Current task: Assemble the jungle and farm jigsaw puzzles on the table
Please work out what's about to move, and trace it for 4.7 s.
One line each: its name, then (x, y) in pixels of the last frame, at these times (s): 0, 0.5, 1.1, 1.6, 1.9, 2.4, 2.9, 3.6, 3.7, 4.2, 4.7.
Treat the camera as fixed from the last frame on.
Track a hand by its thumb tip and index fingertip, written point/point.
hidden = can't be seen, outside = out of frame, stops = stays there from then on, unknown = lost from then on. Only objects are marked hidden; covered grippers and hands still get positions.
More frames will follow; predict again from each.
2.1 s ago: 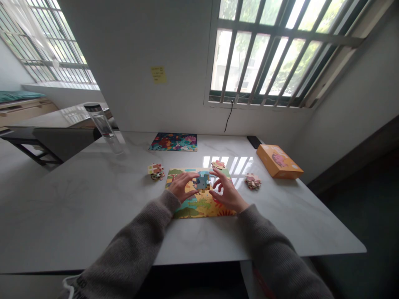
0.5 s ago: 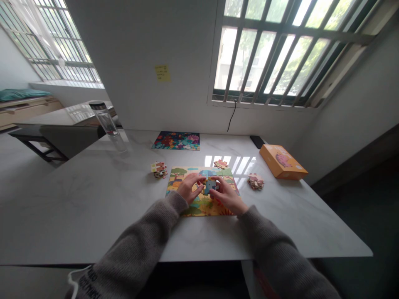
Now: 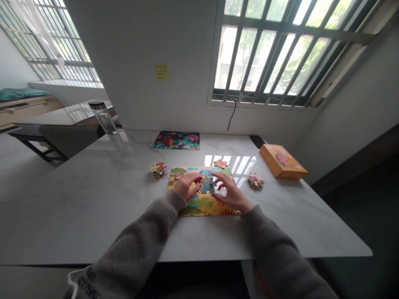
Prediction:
blue elephant puzzle piece: (207, 185) (209, 190) (223, 181) (208, 186) (210, 190) (208, 186) (221, 180) (217, 181) stops
left hand: (200, 183)/(202, 179) (204, 187)/(206, 183) (203, 189)/(206, 181) (206, 195)/(207, 177) (207, 199)/(212, 181) (204, 190)/(205, 181) (201, 193)/(204, 187) (201, 193)/(204, 188) (201, 193)/(203, 188) (210, 185)/(210, 186) (210, 186)/(215, 184)
right hand: (213, 194)/(210, 175) (213, 195)/(208, 183) (223, 186)/(220, 176) (212, 194)/(208, 176) (214, 185)/(212, 172) (212, 185)/(212, 179) (225, 178)/(224, 171) (224, 177)/(220, 173) (225, 176)/(222, 172) (222, 187)/(219, 180) (220, 187)/(218, 178)

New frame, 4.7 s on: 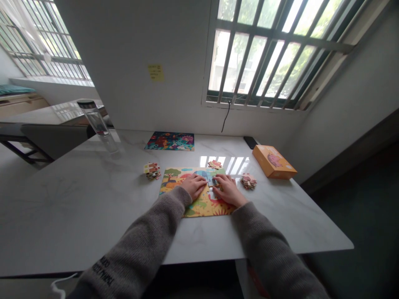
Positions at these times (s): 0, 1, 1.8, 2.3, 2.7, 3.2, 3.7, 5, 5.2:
red lion puzzle piece: (214, 164) (214, 164) (214, 164) (215, 171) (209, 176) (210, 184) (206, 183) (216, 193) (215, 194)
left hand: (204, 187)/(209, 184) (206, 191)/(211, 187) (205, 188)/(208, 185) (199, 176)/(201, 172) (204, 178)/(202, 172) (205, 179)/(204, 174) (204, 178)/(205, 177) (203, 183)/(208, 183) (204, 188)/(209, 188)
right hand: (214, 187)/(213, 179) (220, 183)/(215, 186) (216, 168)/(216, 161) (215, 179)/(213, 166) (211, 186)/(209, 169) (210, 187)/(209, 169) (210, 187)/(209, 174) (220, 195)/(218, 183) (219, 198)/(217, 190)

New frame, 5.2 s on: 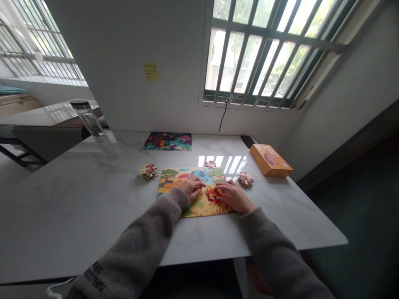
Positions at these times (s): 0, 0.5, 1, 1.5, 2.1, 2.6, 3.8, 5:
pink shaped puzzle piece: (210, 164) (210, 164) (210, 164) (209, 164) (208, 165) (239, 169) (245, 176) hidden
yellow jungle jigsaw puzzle: (195, 192) (195, 192) (195, 192) (195, 192) (195, 192) (195, 192) (197, 188) (201, 187)
left hand: (201, 188)/(207, 188) (203, 193)/(208, 195) (199, 195)/(205, 194) (192, 192)/(197, 191) (193, 192)/(197, 192) (194, 193)/(197, 192) (176, 211)/(176, 194) (180, 209)/(178, 193)
right hand: (216, 198)/(214, 190) (215, 197)/(214, 192) (216, 194)/(214, 193) (211, 165)/(211, 163) (206, 164)/(210, 159) (239, 177)/(238, 171) (210, 210)/(205, 197) (241, 186)/(240, 184)

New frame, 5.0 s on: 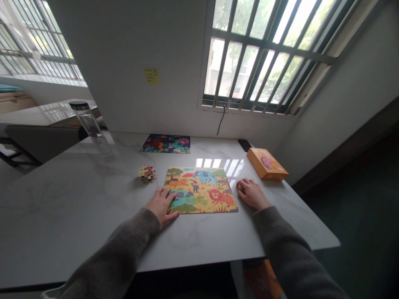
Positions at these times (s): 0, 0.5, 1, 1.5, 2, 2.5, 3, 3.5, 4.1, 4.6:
yellow jungle jigsaw puzzle: (199, 189) (201, 189) (209, 180) (215, 173) (217, 170) (217, 167) (217, 165) (216, 158) (216, 158) (212, 150)
stack of pink shaped puzzle pieces: (241, 187) (249, 194) (258, 202) stops
left hand: (178, 212)/(176, 195) (180, 211)/(178, 194) (193, 198)/(190, 184) (200, 189)/(197, 178) (204, 185)/(200, 174) (206, 187)/(207, 179) (209, 191)/(209, 181) (210, 182)/(209, 173) (211, 181)/(210, 172) (208, 173)/(206, 165)
right hand: (239, 189)/(237, 187) (239, 199)/(237, 189) (220, 197)/(215, 192) (225, 189)/(220, 185) (228, 185)/(222, 182) (222, 191)/(219, 184) (219, 190)/(220, 182) (217, 181)/(220, 174) (216, 179)/(220, 172) (212, 170)/(216, 163)

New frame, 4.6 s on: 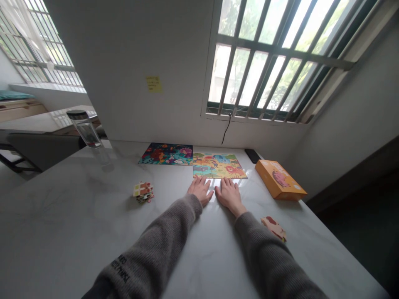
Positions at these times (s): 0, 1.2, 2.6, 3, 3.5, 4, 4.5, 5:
yellow jungle jigsaw puzzle: (218, 164) (214, 155) (214, 160) stops
stack of farm puzzle pieces: (143, 192) (143, 192) (144, 192) (147, 194) (177, 207) (178, 207) (183, 208) (184, 210)
left hand: (213, 191)/(211, 181) (204, 176)/(201, 169) (152, 194)/(142, 179) (151, 200)/(150, 183) (179, 215)/(181, 192) (182, 217)/(182, 197) (176, 206)/(173, 196) (185, 222)/(184, 198)
right hand: (217, 187)/(222, 178) (213, 172)/(216, 166) (212, 188)/(216, 180) (212, 189)/(215, 181) (182, 214)/(181, 197) (184, 214)/(186, 209) (190, 204)/(191, 201) (187, 217)/(186, 197)

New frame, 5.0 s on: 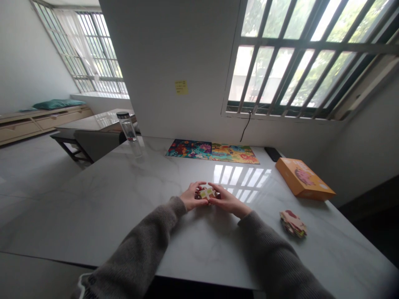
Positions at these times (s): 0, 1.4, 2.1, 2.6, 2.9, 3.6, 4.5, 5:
stack of farm puzzle pieces: (206, 194) (215, 189) (237, 186) stops
red and yellow farm piece: hidden hidden hidden (235, 189) (237, 191) (216, 198) (221, 220) (221, 220)
left hand: (207, 204)/(206, 184) (206, 199)/(209, 184) (203, 198)/(208, 188) (204, 199)/(208, 190) (204, 199)/(208, 191) (214, 205)/(213, 190) (219, 229)/(221, 218) (211, 207)/(215, 203)
right hand: (210, 200)/(208, 183) (220, 191)/(216, 180) (237, 181)/(240, 175) (236, 193)/(238, 183) (236, 197)/(237, 189) (217, 196)/(221, 195) (237, 193)/(235, 188) (238, 196)/(236, 191)

